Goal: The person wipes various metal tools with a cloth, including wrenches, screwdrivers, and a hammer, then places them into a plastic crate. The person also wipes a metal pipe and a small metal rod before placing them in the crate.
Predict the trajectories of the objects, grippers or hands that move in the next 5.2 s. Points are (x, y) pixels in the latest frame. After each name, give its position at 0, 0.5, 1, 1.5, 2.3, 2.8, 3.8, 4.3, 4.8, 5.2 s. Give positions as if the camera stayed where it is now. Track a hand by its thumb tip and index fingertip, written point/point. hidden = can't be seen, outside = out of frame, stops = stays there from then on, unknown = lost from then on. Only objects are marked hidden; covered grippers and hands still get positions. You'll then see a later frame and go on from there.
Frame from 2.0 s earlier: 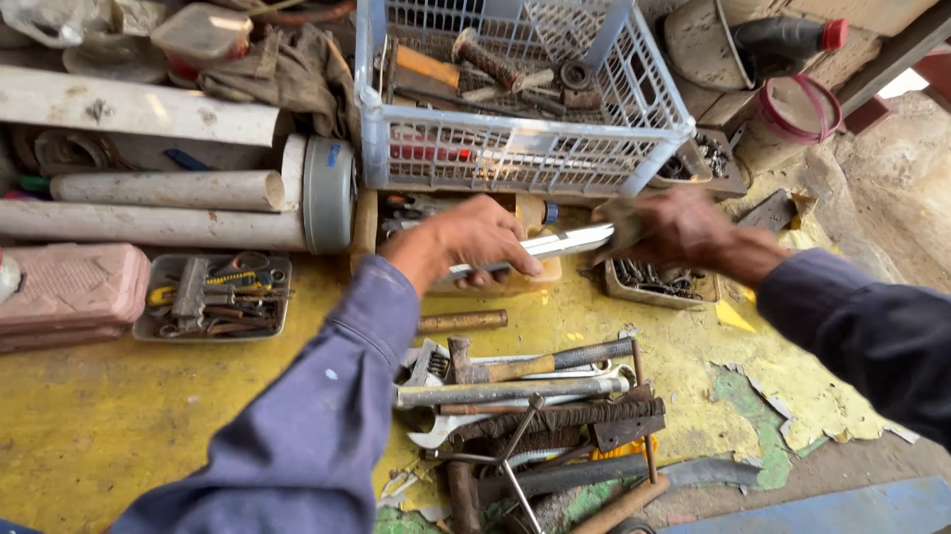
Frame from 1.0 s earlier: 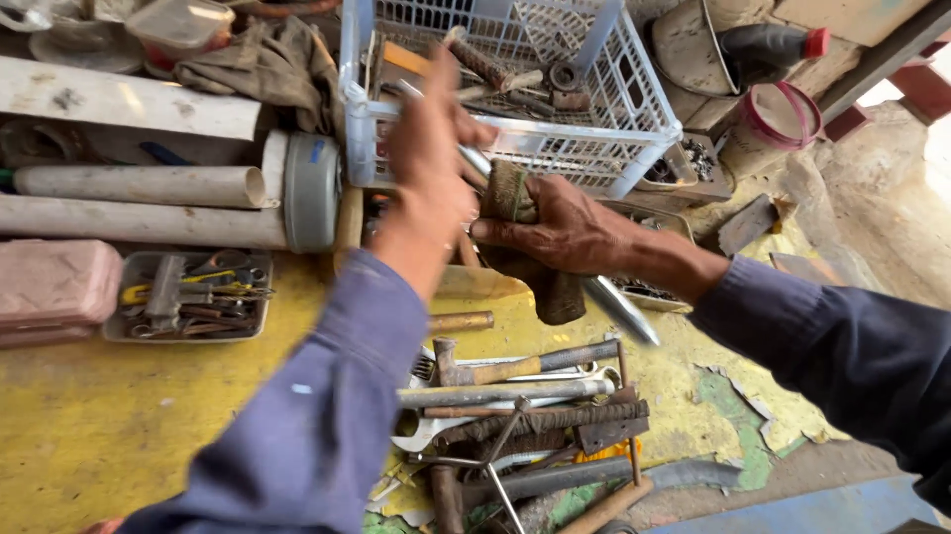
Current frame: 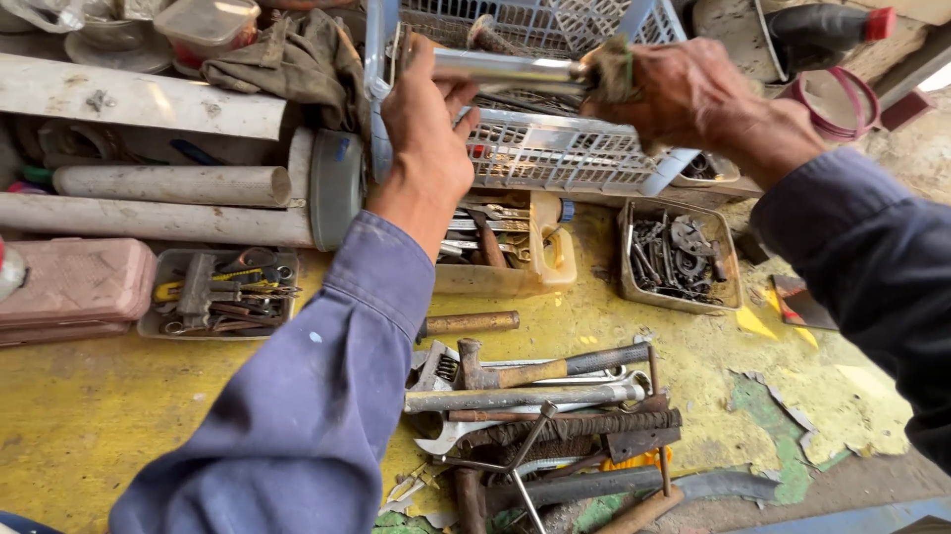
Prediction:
olive-brown wiping cloth: (612, 74) (595, 77) (565, 83) (628, 67) (651, 57) (643, 62) (664, 183) (600, 262) (580, 271) (577, 286)
long shiny chrome tool: (513, 71) (518, 85) (505, 104) hidden hidden hidden hidden hidden hidden hidden
light blue plastic crate: (528, 92) (528, 92) (528, 92) (532, 94) (542, 79) (541, 72) (545, 95) stops
left hand: (415, 43)/(442, 59) (459, 111)/(434, 87) (455, 147)/(416, 87) (444, 139)/(417, 80) (422, 75)/(418, 64) (413, 60)/(411, 54) (520, 281)/(522, 272) (481, 354)/(477, 344) (474, 324)/(470, 323) (420, 291)/(416, 300)
right hand: (590, 110)/(616, 86) (586, 110)/(625, 98) (565, 118)/(587, 93) (640, 53)/(631, 46) (639, 53)/(645, 80) (631, 59)/(640, 86) (696, 109)/(689, 129) (610, 225)/(613, 241) (582, 239)/(593, 272) (574, 253)/(589, 284)

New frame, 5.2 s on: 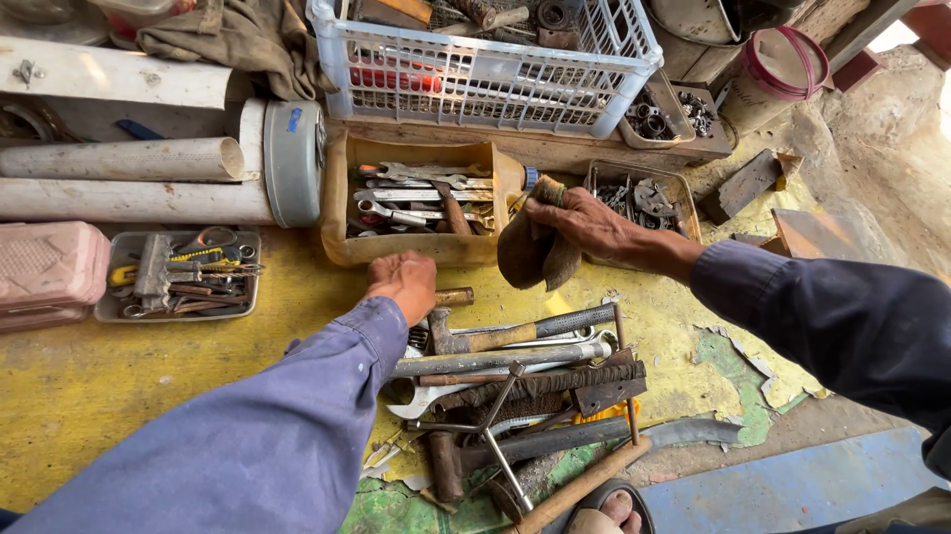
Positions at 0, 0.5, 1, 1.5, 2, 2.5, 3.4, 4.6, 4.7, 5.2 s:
olive-brown wiping cloth: (536, 240) (531, 160) (538, 205) (518, 197) (538, 238) (544, 188) (542, 113) (570, 93) stops
short brass tube with black cap: (437, 298) (484, 237) (500, 205) (503, 181) (507, 154) (511, 124) (485, 156) (514, 118) (513, 115) (513, 107)
left hand: (387, 263)/(384, 272) (492, 231)/(479, 232) (492, 166)/(497, 196) (499, 119)/(493, 141) (475, 123)/(476, 100) (528, 122)/(499, 132) (468, 96)/(491, 125) (535, 135)/(499, 132) (534, 136)/(495, 136) (528, 131)/(497, 134)
right hand: (531, 207)/(548, 239) (535, 163)/(535, 172) (524, 231)/(534, 205) (511, 216)/(525, 214) (484, 215)/(493, 219) (551, 74)/(521, 113) (577, 67)/(558, 83) (523, 91)/(526, 96) (523, 86)/(526, 88) (527, 93)/(530, 93)

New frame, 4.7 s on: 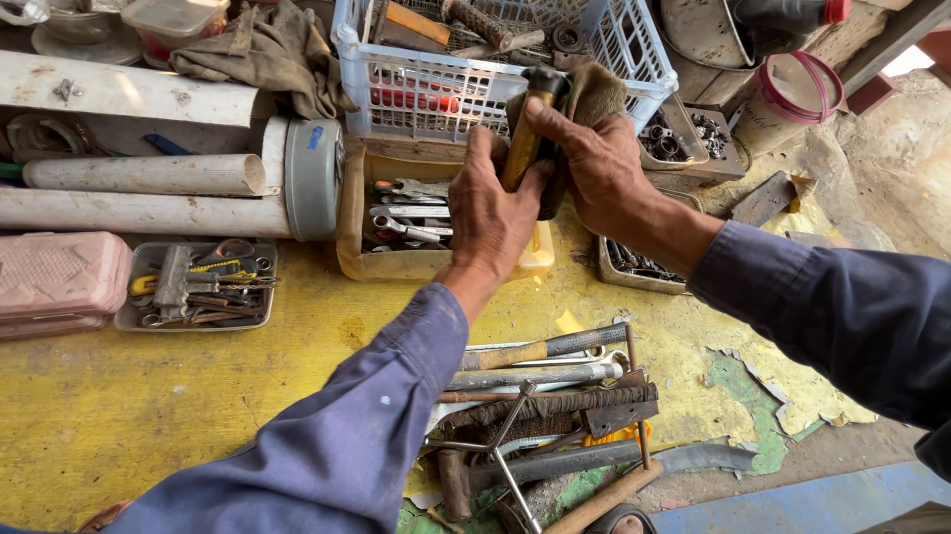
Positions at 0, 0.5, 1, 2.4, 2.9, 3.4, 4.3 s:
olive-brown wiping cloth: (582, 111) (581, 112) (557, 198) (551, 199) (553, 158) (547, 167) (564, 161)
short brass tube with black cap: (528, 136) (527, 129) (541, 164) (531, 173) (515, 168) (507, 159) (486, 160)
left hand: (547, 158)/(509, 156) (541, 152)/(510, 154) (541, 133)/(541, 162) (535, 143)/(529, 172) (536, 172)/(518, 173) (529, 184)/(495, 163) (493, 189)/(470, 173)
right hand: (538, 109)/(540, 110) (542, 115)/(544, 115) (539, 121)/(528, 140) (528, 140)/(520, 154) (554, 109)/(536, 115) (552, 114)/(516, 127) (540, 129)/(550, 156)

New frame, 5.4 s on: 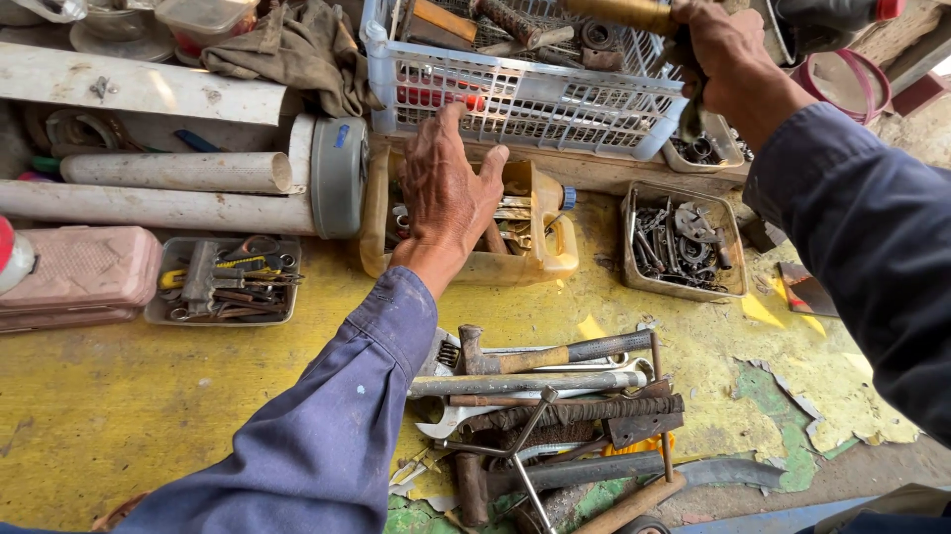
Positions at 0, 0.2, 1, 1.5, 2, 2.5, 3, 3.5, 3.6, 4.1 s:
olive-brown wiping cloth: (687, 67) (707, 48) (686, 98) (573, 261) (519, 345) (550, 222) (594, 199) (558, 223) (540, 250) (540, 47)
short brass tube with black cap: (621, 10) (617, 58) hidden hidden hidden hidden hidden hidden hidden hidden
claw hammer with yellow and black handle: (556, 355) (556, 355) (556, 355) (556, 354) (557, 334) (592, 261) (524, 182) (460, 110) (446, 125) (493, 237)
left hand: (501, 153)/(459, 108) (494, 161)/(458, 123) (494, 320)/(486, 296) (486, 342)/(476, 330) (518, 323)/(518, 306) (538, 165)/(519, 188) (444, 74)/(430, 107) (262, 20)/(382, 23) (308, 25)/(404, 50) (491, 82)/(527, 150)
right hand: (684, 8)/(677, 31) (667, 33)/(685, 51) (696, 35)/(689, 67) (558, 263)/(562, 276) (542, 354)/(544, 360) (521, 252)/(547, 254) (572, 237)/(573, 223) (546, 177)/(534, 211) (535, 187)/(520, 226) (549, 38)/(539, 38)

